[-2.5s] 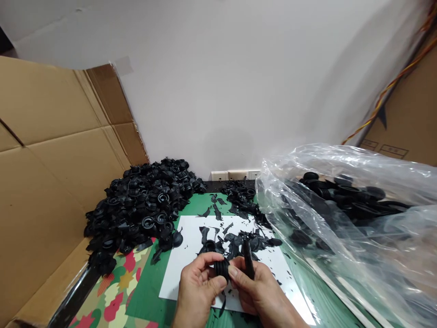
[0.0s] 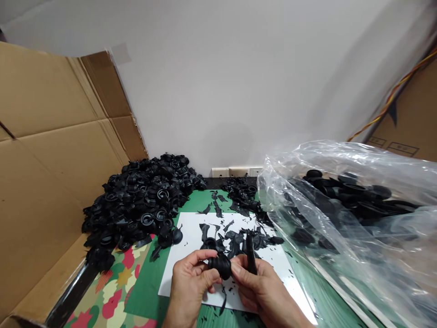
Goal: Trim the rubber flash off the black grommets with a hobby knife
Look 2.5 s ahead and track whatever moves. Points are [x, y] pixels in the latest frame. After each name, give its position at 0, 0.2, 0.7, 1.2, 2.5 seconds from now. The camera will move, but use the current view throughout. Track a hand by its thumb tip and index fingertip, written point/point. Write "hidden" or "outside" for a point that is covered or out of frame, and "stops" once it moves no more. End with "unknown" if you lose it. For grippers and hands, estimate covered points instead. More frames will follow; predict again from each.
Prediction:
black hobby knife: [251, 254] [250, 254] [280, 256] [274, 261] [266, 241]
black rubber grommet: [221, 266] [221, 267] [216, 270] [218, 274] [211, 265]
left hand: [221, 269]/[216, 255] [221, 272]/[217, 257] [217, 278]/[217, 264] [220, 281]/[219, 268] [214, 273]/[212, 261]
right hand: [229, 260]/[235, 271] [227, 260]/[232, 271] [256, 254]/[244, 259] [241, 262]/[243, 259] [236, 245]/[237, 241]

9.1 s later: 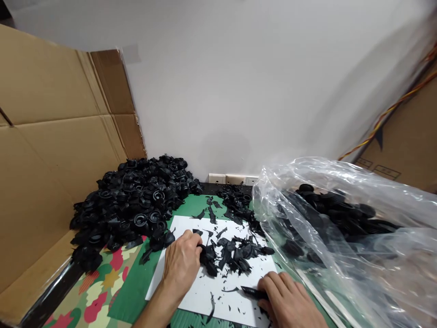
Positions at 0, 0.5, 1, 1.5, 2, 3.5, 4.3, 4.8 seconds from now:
black hobby knife: [257, 292] [243, 259] [241, 260] [240, 262] [230, 277] [204, 230] [247, 199] [227, 262]
black rubber grommet: [206, 252] [208, 248] [213, 258] [213, 260] [211, 256] [194, 238] [204, 256] [212, 257]
left hand: [196, 246]/[205, 248] [198, 255]/[200, 255] [208, 267]/[212, 272] [215, 265]/[207, 263] [217, 259]/[204, 259] [195, 241]/[191, 241] [210, 262]/[204, 264] [212, 250]/[204, 244]
right hand: [269, 291]/[261, 294] [224, 256]/[228, 262] [224, 256]/[221, 255] [223, 260]/[223, 266] [221, 258]/[217, 267] [201, 231]/[200, 238] [238, 202]/[239, 210] [221, 261]/[215, 250]

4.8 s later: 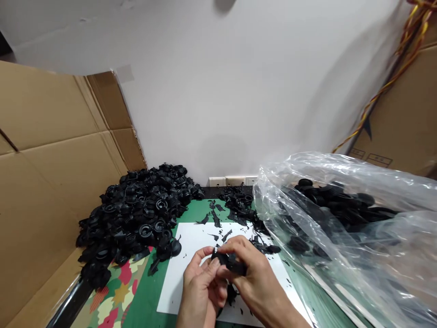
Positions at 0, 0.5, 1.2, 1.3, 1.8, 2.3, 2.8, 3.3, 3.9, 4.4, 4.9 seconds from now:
black hobby knife: [234, 265] [248, 242] [232, 259] [230, 251] [253, 240] [257, 247] [256, 254] [240, 260] [257, 234] [246, 268] [258, 263]
black rubber grommet: [220, 261] [214, 257] [220, 261] [219, 258] [218, 266] [232, 250] [223, 258] [225, 258] [206, 270] [213, 269] [216, 272]
left hand: [219, 255]/[210, 250] [209, 255]/[207, 242] [225, 251]/[220, 251] [230, 258]/[224, 260] [218, 258]/[218, 255] [216, 248]/[221, 254] [220, 244]/[218, 250] [220, 249]/[216, 255] [204, 258]/[205, 258] [210, 257]/[212, 251] [211, 259]/[221, 272]
right hand: [228, 265]/[222, 255] [244, 239]/[236, 237] [228, 251]/[228, 260] [231, 243]/[230, 247] [240, 236]/[241, 245] [235, 248]/[246, 261] [235, 247]/[231, 247] [230, 249]/[232, 264] [246, 228]/[241, 229] [231, 263]/[223, 260] [238, 251]/[238, 267]

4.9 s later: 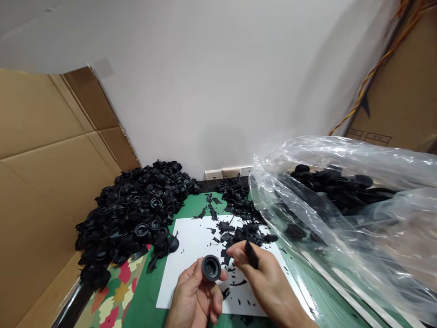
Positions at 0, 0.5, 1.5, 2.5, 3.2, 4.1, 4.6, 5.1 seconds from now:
black hobby knife: [251, 256] [258, 251] [240, 264] [239, 259] [241, 257] [240, 253] [239, 253] [268, 240]
left hand: [205, 255]/[216, 267] [200, 253]/[210, 264] [224, 275]/[212, 255] [218, 277]/[210, 263] [206, 253]/[213, 264] [219, 273]/[212, 254] [216, 270]/[214, 259] [217, 272]/[213, 261]
right hand: [231, 246]/[232, 261] [236, 247]/[237, 249] [221, 269]/[226, 278] [221, 262]/[227, 278] [221, 264]/[220, 261] [219, 260]/[226, 269] [219, 258]/[227, 271] [249, 240]/[241, 242]

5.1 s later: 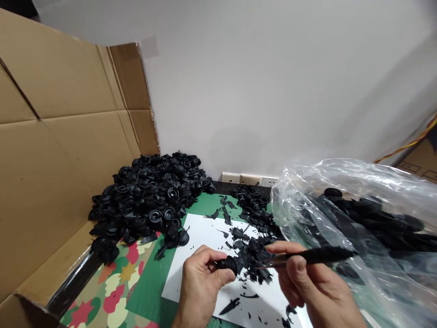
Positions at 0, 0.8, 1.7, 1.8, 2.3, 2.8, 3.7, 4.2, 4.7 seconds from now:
black hobby knife: [311, 257] [279, 270] [288, 244] [286, 249] [280, 256] [264, 255] hidden hidden hidden
left hand: [233, 274]/[231, 262] [234, 276]/[232, 265] [228, 278]/[225, 262] [227, 278]/[224, 261] [231, 276]/[225, 257] [241, 275]/[234, 246] [189, 235]/[186, 229] [176, 243]/[186, 238] [185, 233]/[190, 228]
right hand: [289, 252]/[269, 250] [253, 267]/[248, 260] [261, 239]/[259, 238] [259, 247]/[256, 247] [254, 258]/[252, 266] [241, 262]/[243, 273] unknown

